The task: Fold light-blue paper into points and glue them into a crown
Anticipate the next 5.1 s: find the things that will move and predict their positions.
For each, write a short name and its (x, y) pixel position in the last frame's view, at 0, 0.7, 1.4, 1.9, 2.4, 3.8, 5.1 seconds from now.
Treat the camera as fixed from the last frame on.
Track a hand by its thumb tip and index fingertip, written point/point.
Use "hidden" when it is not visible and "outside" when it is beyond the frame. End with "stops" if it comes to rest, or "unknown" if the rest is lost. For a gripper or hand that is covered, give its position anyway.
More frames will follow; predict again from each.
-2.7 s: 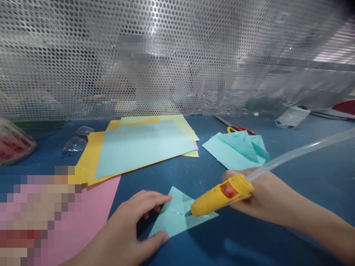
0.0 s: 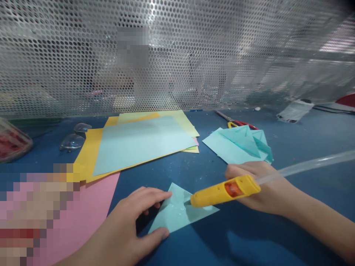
yellow hot glue gun: (226, 191) (229, 191) (239, 204) (298, 120) (294, 157) (292, 154) (292, 154)
left hand: (162, 226)/(173, 196) (162, 227)/(173, 196) (162, 226)/(173, 196) (160, 225)/(173, 198) (160, 225)/(175, 210) (162, 229)/(180, 215) (170, 240)/(181, 223)
right hand: (225, 183)/(236, 189) (229, 177)/(237, 186) (237, 175)/(237, 182) (258, 134)/(283, 143) (273, 138)/(295, 147) (203, 215)/(187, 214) (203, 218)/(184, 218)

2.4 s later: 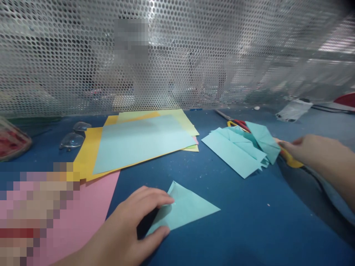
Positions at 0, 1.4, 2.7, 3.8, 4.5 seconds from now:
folded light-blue paper point: (183, 208) (180, 206) (180, 206) (179, 206) (182, 229)
stack of light-blue paper pieces: (234, 151) (234, 151) (234, 151) (234, 151) (236, 144)
left hand: (160, 222)/(175, 207) (162, 226)/(179, 212) (170, 236)/(181, 220) (171, 245)/(188, 223) (183, 246)/(182, 226)
right hand: (271, 137)/(293, 145) (203, 211)/(186, 211) (202, 215)/(183, 215) (202, 223)/(182, 217) (228, 155)/(225, 144)

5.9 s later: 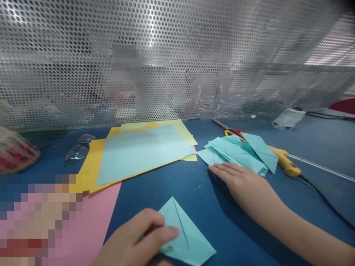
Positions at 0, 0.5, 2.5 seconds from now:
folded light-blue paper point: hidden (178, 240) (175, 231)
right hand: (228, 175)/(209, 168) (235, 151)/(235, 139) (213, 237)/(184, 220)

